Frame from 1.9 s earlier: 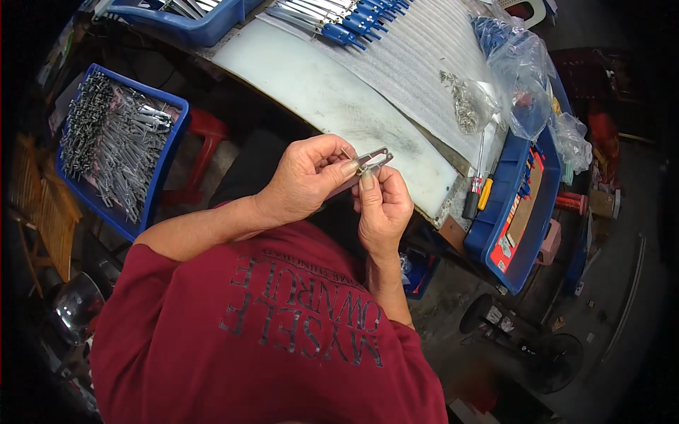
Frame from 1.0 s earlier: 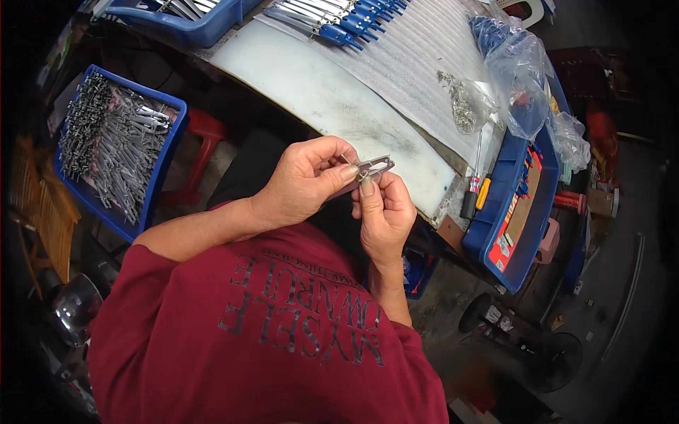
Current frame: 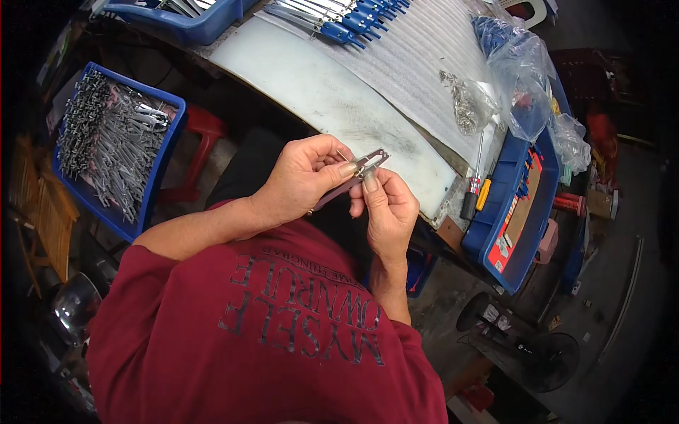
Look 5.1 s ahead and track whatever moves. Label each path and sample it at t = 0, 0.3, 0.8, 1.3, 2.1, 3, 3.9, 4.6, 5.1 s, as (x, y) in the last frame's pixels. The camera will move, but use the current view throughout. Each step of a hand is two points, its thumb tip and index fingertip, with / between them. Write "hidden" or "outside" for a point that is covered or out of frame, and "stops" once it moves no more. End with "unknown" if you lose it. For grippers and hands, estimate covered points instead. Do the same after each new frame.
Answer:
metal drawing compass body: (355, 173) (355, 172) (358, 182) (365, 183) (372, 178) (375, 172) (376, 170) (354, 196) (350, 209)
left hand: (354, 169)/(355, 170) (351, 169)/(355, 169) (355, 180)/(355, 179) (353, 184)/(357, 181) (336, 197)/(342, 192) (353, 190)/(360, 175) (356, 177)/(365, 160) (336, 204)/(345, 198) (338, 211)/(338, 228)
right hand: (370, 177)/(359, 175) (368, 177)/(358, 174) (382, 171)/(378, 171) (393, 172)/(389, 172) (412, 164)/(407, 166) (412, 162)/(406, 167) (410, 168)/(403, 173) (385, 207)/(392, 195) (379, 214)/(385, 214)

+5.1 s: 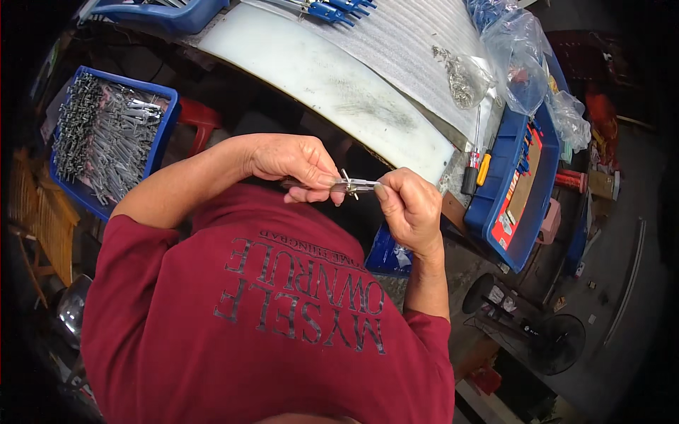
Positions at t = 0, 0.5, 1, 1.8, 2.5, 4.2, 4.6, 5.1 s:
metal drawing compass body: (346, 185) (360, 162) (362, 156) (365, 153) (378, 128) (376, 108) (378, 109) (386, 99)
left hand: (334, 187)/(335, 205) (344, 174)/(349, 155) (345, 165)/(356, 145) (351, 161)/(361, 143) (365, 136)/(372, 120) (355, 112)/(365, 98) (362, 116)/(365, 102) (369, 104)/(375, 91)
right hand: (377, 188)/(383, 189) (389, 162)/(385, 170) (392, 154)/(387, 163) (394, 155)/(389, 164) (404, 131)/(399, 143) (492, 58)/(498, 59) (502, 69)/(502, 69) (518, 68)/(503, 61)

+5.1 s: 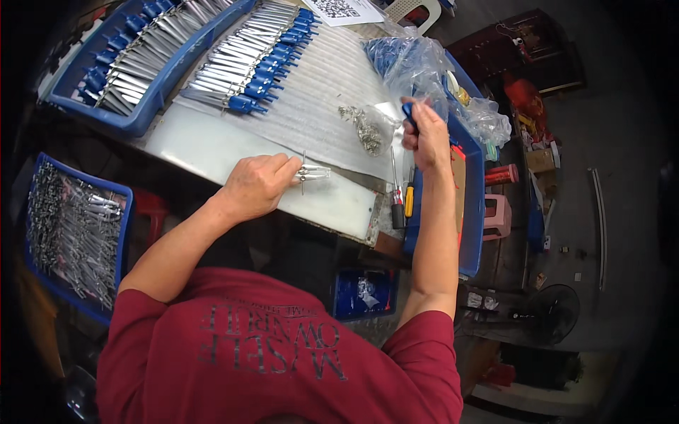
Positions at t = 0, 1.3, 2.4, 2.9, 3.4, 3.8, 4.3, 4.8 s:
metal drawing compass body: (304, 173) (292, 224) (289, 243) (288, 246) (290, 243) stops
blue plastic compass cap: (408, 111) (332, 227) (307, 244) (305, 245) (308, 241) stops
left hand: (292, 180)/(294, 168) (276, 233)/(283, 214) (277, 251)/(281, 233) (278, 252)/(282, 234) unknown
right hand: (417, 104)/(403, 102) (324, 241)/(330, 217) (305, 255)/(307, 232) (301, 257)/(303, 233) (303, 253)/(309, 228) (304, 253)/(309, 229) (305, 250)/(312, 226) (305, 252)/(313, 226)

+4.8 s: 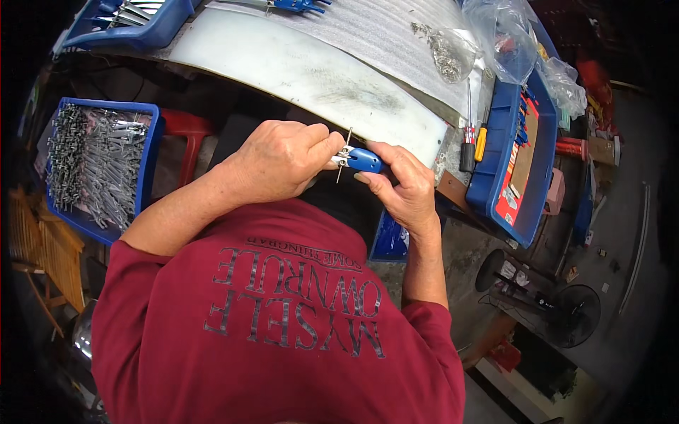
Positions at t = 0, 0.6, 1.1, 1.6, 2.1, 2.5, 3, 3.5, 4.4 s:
metal drawing compass body: (338, 157) (339, 158) (341, 158) (339, 160) (340, 158) (340, 161) (340, 157) (338, 157) (344, 129)
blue plastic compass cap: (364, 160) (365, 161) (366, 162) (365, 165) (366, 160) (366, 163) (365, 161) (365, 160) (372, 131)
left hand: (328, 166)/(331, 149) (325, 166)/(331, 148) (327, 168)/(332, 150) (324, 169)/(330, 151) (327, 166)/(332, 148) (324, 170)/(330, 152) (323, 169)/(330, 149) (324, 167)/(328, 150) (331, 136)/(339, 116)

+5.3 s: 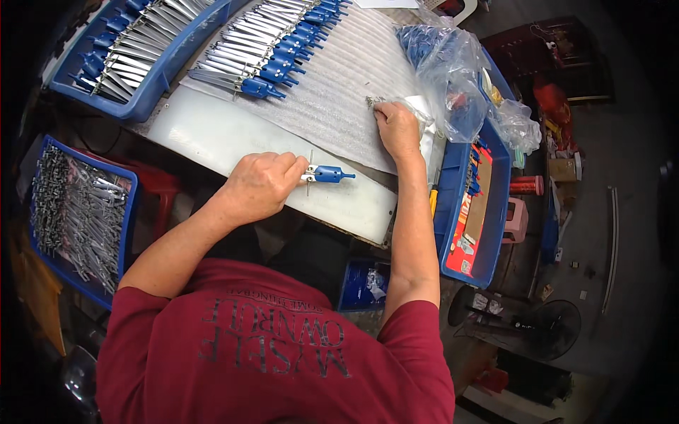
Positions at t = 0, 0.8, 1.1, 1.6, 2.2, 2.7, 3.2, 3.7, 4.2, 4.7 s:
right hand: (376, 111)/(377, 108) (378, 113)/(380, 112) (380, 113)/(381, 113) (373, 134)/(377, 141) (363, 169)/(369, 177) (357, 171)/(363, 178) (345, 172)/(351, 178) (341, 171)/(349, 173) (340, 172)/(347, 176) (338, 172)/(348, 179)

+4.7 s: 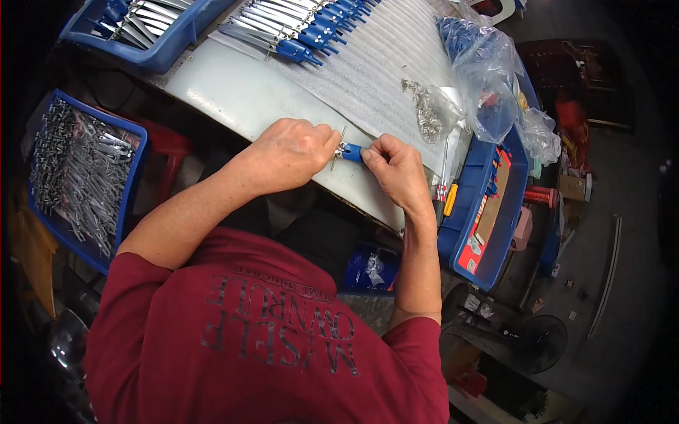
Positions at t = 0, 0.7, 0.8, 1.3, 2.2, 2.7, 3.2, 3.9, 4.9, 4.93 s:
small metal screw: hidden hidden hidden hidden (399, 127) (372, 149) (368, 151) (364, 155) stops
right hand: (365, 152)/(374, 160) (412, 93)/(413, 95) (408, 92)/(410, 95) (408, 92)/(409, 95) (399, 127)/(397, 132) (371, 152)/(373, 152) (372, 155)/(375, 156) (369, 160)/(372, 158) stops

